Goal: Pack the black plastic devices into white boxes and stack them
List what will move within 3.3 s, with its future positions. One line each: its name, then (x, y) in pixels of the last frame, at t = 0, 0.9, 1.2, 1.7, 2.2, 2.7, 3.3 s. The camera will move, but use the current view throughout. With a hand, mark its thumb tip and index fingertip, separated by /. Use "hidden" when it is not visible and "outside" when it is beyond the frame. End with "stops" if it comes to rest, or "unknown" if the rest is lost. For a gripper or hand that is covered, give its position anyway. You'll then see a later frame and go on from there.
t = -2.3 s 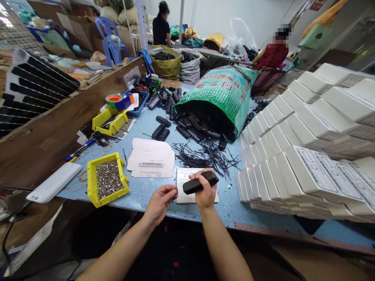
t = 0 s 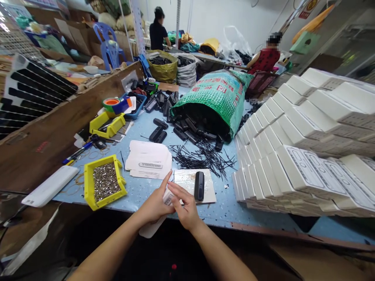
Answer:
black plastic device: (199, 186) (154, 194) (153, 194) hidden hidden hidden hidden
white cardboard box: (161, 209) (155, 195) (153, 193) (166, 190) (163, 191) (164, 192) (353, 174)
thin black plastic stick: hidden hidden (186, 147) (185, 174) hidden hidden hidden
left hand: (177, 206)/(172, 173) (161, 202)/(153, 183) (162, 200)/(154, 178) (170, 198)/(163, 174) (170, 197)/(160, 171) (169, 195)/(159, 172) unknown
right hand: (175, 195)/(169, 185) (170, 162)/(166, 163) (188, 150)/(187, 149) (185, 171)/(186, 164) (165, 189)/(161, 184) (159, 208)/(159, 190) (333, 168)/(349, 156)

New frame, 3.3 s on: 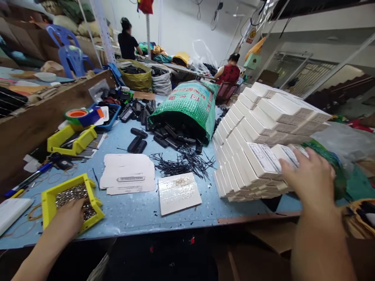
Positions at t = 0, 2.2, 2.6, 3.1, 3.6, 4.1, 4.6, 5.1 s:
black plastic device: hidden (175, 190) (175, 190) (175, 190) (179, 193) (138, 202) hidden hidden
white cardboard box: (127, 172) (147, 185) (141, 215) (143, 224) (138, 203) (137, 205) (146, 199) (149, 201)
right hand: (279, 156)/(286, 146) (172, 186)/(173, 174) (149, 220)/(154, 219) (153, 206)/(145, 200) (181, 198)/(175, 193) (148, 178)/(147, 173) (165, 162)/(167, 158) (153, 194)/(148, 188)

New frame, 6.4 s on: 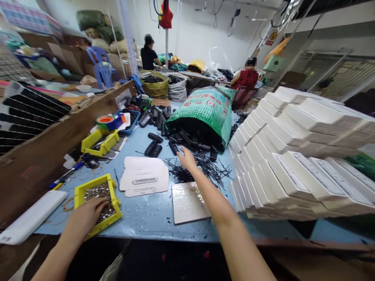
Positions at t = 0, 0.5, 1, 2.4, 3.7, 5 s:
black plastic device: (173, 148) (176, 162) (187, 193) (199, 199) (197, 199) (162, 204)
white cardboard box: (144, 174) (144, 174) (144, 174) (154, 186) (160, 225) (162, 204)
small metal part: hidden (154, 198) (171, 204) hidden hidden hidden
left hand: (108, 201)/(110, 202) (153, 200)/(153, 199) (172, 203)/(167, 201) (155, 194)/(158, 193) (156, 203)/(155, 192) (165, 212)/(160, 191)
right hand: (180, 155)/(182, 149) (181, 164)/(182, 159) (195, 180)/(196, 179) (196, 186)/(200, 179) (200, 207)/(191, 202) (186, 165)/(185, 165)

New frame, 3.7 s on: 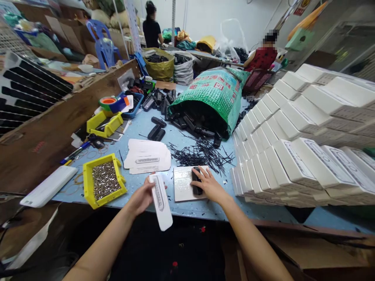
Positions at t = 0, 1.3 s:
black plastic device: (197, 181) (162, 184)
white cardboard box: (161, 201) (162, 183)
left hand: (157, 182)/(156, 173) (165, 191)/(161, 172)
right hand: (199, 189)/(191, 183) (187, 150)/(187, 150)

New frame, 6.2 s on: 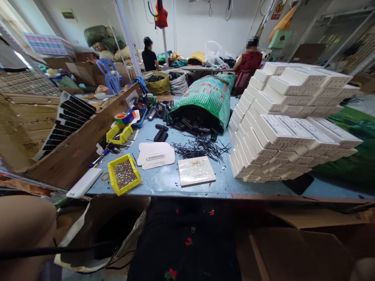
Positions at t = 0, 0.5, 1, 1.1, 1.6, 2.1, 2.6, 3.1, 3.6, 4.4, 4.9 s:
black plastic device: (163, 137) (163, 137) (163, 137) (163, 137) (183, 137) (203, 165) (196, 156) (193, 161) (191, 151) (191, 151) (194, 161)
white cardboard box: (156, 155) (156, 155) (156, 155) (156, 155) (156, 155) (156, 155) (156, 155) (156, 154) (167, 170) (174, 181) (163, 173)
small metal part: hidden hidden hidden hidden hidden (159, 167) (184, 166) hidden hidden hidden hidden

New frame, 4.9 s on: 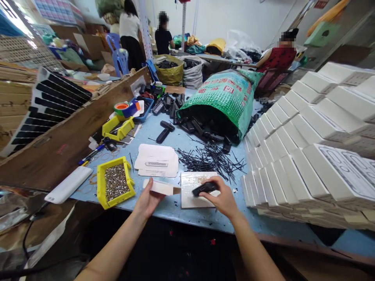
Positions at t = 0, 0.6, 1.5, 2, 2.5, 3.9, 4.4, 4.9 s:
black plastic device: (205, 188) (163, 193) hidden hidden hidden hidden hidden hidden
white cardboard box: (162, 188) (164, 193) (172, 191) (192, 198) hidden hidden hidden hidden
left hand: (157, 179)/(159, 176) (170, 200)/(164, 182) (178, 196)/(169, 170) (173, 188)/(168, 172) (200, 192)/(199, 177) (178, 230)/(182, 221) (118, 181)/(117, 177) (116, 183)/(114, 178)
right hand: (202, 192)/(203, 182) (183, 154)/(180, 155) (175, 186)/(170, 181) (191, 219)/(201, 186) unknown

